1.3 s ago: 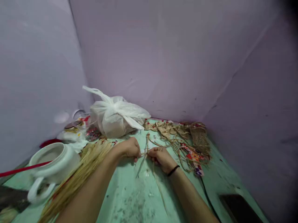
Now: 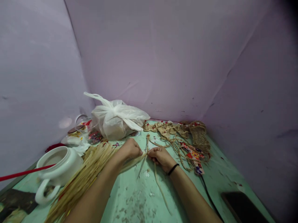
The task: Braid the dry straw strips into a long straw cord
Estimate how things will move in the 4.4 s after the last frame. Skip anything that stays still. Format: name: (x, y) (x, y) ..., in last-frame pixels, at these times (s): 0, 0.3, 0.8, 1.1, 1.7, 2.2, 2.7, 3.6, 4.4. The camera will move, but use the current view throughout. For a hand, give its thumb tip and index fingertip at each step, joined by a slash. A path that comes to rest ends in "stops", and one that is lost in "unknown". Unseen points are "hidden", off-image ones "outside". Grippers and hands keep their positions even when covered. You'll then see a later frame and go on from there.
braided straw cord with loose ends: (146, 153) (146, 153) (146, 154) (146, 154) (147, 147) (147, 154) stops
left hand: (140, 153)/(141, 156) (142, 154)/(142, 156) (140, 155)/(140, 158) (135, 150)/(135, 151) (152, 165)/(152, 161) (131, 151)/(128, 150) (147, 157)/(146, 158) stops
right hand: (149, 155)/(149, 157) (149, 155)/(149, 157) (149, 155)/(148, 156) (149, 155)/(148, 155) (150, 156)/(151, 156) (148, 155)/(149, 156) (149, 157)/(149, 157) (149, 162)/(150, 165) (148, 155)/(148, 156)

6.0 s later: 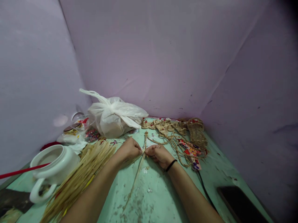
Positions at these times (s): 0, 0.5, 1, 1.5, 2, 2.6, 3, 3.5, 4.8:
left hand: (141, 152)/(139, 155) (142, 154)/(143, 155) (144, 154)/(143, 157) (148, 154)/(145, 155) (146, 155)/(145, 156) (144, 154)/(141, 152) (143, 153)/(140, 153) (140, 155)/(140, 156) (139, 154)/(135, 156)
right hand: (146, 153)/(147, 153) (145, 152)/(147, 153) (146, 153)/(147, 153) (148, 154)/(148, 153) (148, 154)/(148, 155) (150, 155)/(149, 158) (143, 159)/(140, 161) (148, 152)/(145, 153) unknown

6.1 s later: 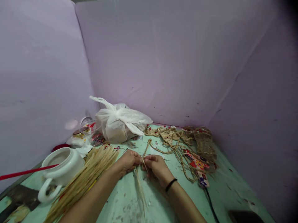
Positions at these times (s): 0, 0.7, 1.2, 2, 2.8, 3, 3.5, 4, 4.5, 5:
left hand: (143, 161)/(142, 162) (144, 162)/(144, 164) (145, 162)/(142, 164) (140, 163)/(140, 166) (146, 162)/(147, 166) (144, 163)/(144, 166) (143, 164)/(144, 165) (143, 164)/(141, 164) (142, 164)/(143, 165) (136, 164)/(135, 169)
right hand: (144, 162)/(143, 164) (145, 161)/(145, 166) (146, 162)/(146, 164) (146, 162)/(146, 164) (145, 162)/(147, 165) (145, 162)/(146, 165) (149, 166)/(151, 172) (144, 170)/(143, 175) (144, 163)/(145, 167) (146, 164)/(147, 165)

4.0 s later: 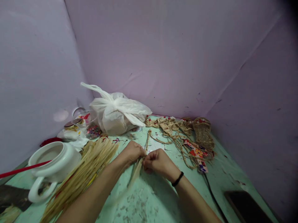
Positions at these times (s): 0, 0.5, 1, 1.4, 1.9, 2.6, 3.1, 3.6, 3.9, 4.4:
braided straw cord with loose ends: (145, 151) (146, 151) (147, 152) (147, 153) (146, 154) (147, 153) (146, 153) (146, 154) (149, 146) (148, 153)
left hand: (145, 155)/(142, 156) (144, 155)/(145, 157) (137, 156)/(137, 160) (130, 150)/(128, 153) (143, 162)/(141, 165) (144, 161)/(142, 164) (141, 155)/(141, 155) (144, 156)/(141, 160) (151, 166)/(152, 165) (148, 155)/(150, 159)
right hand: (146, 161)/(146, 166) (146, 154)/(148, 158) (148, 155)/(149, 157) (147, 155)/(149, 157) (147, 155)/(150, 156) (149, 156)/(149, 156) (148, 155)/(150, 157) (148, 156)/(149, 157) (149, 156)/(149, 157) (148, 154)/(150, 158)

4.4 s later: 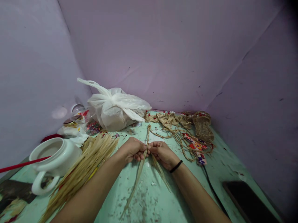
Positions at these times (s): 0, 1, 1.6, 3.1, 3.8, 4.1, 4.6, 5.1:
left hand: (147, 149)/(149, 153) (145, 152)/(144, 153) (146, 149)/(143, 151) (144, 153)/(144, 154) (145, 153)/(142, 154) (146, 151)/(145, 153) (145, 154)/(145, 156) (149, 161)/(149, 162)
right hand: (146, 148)/(148, 152) (148, 157)/(145, 161) (147, 149)/(147, 149) (148, 154)/(148, 154) (149, 162)/(147, 166) (151, 149)/(149, 148) (148, 153)/(149, 155) (149, 153)/(149, 154)

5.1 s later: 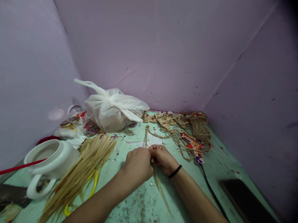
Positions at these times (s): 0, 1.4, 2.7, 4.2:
braided straw cord with loose ends: (146, 142) (145, 149) (144, 153) (145, 153)
left hand: (147, 161)/(148, 163) (145, 154)/(145, 155) (104, 142)/(105, 141) (130, 142)/(127, 144)

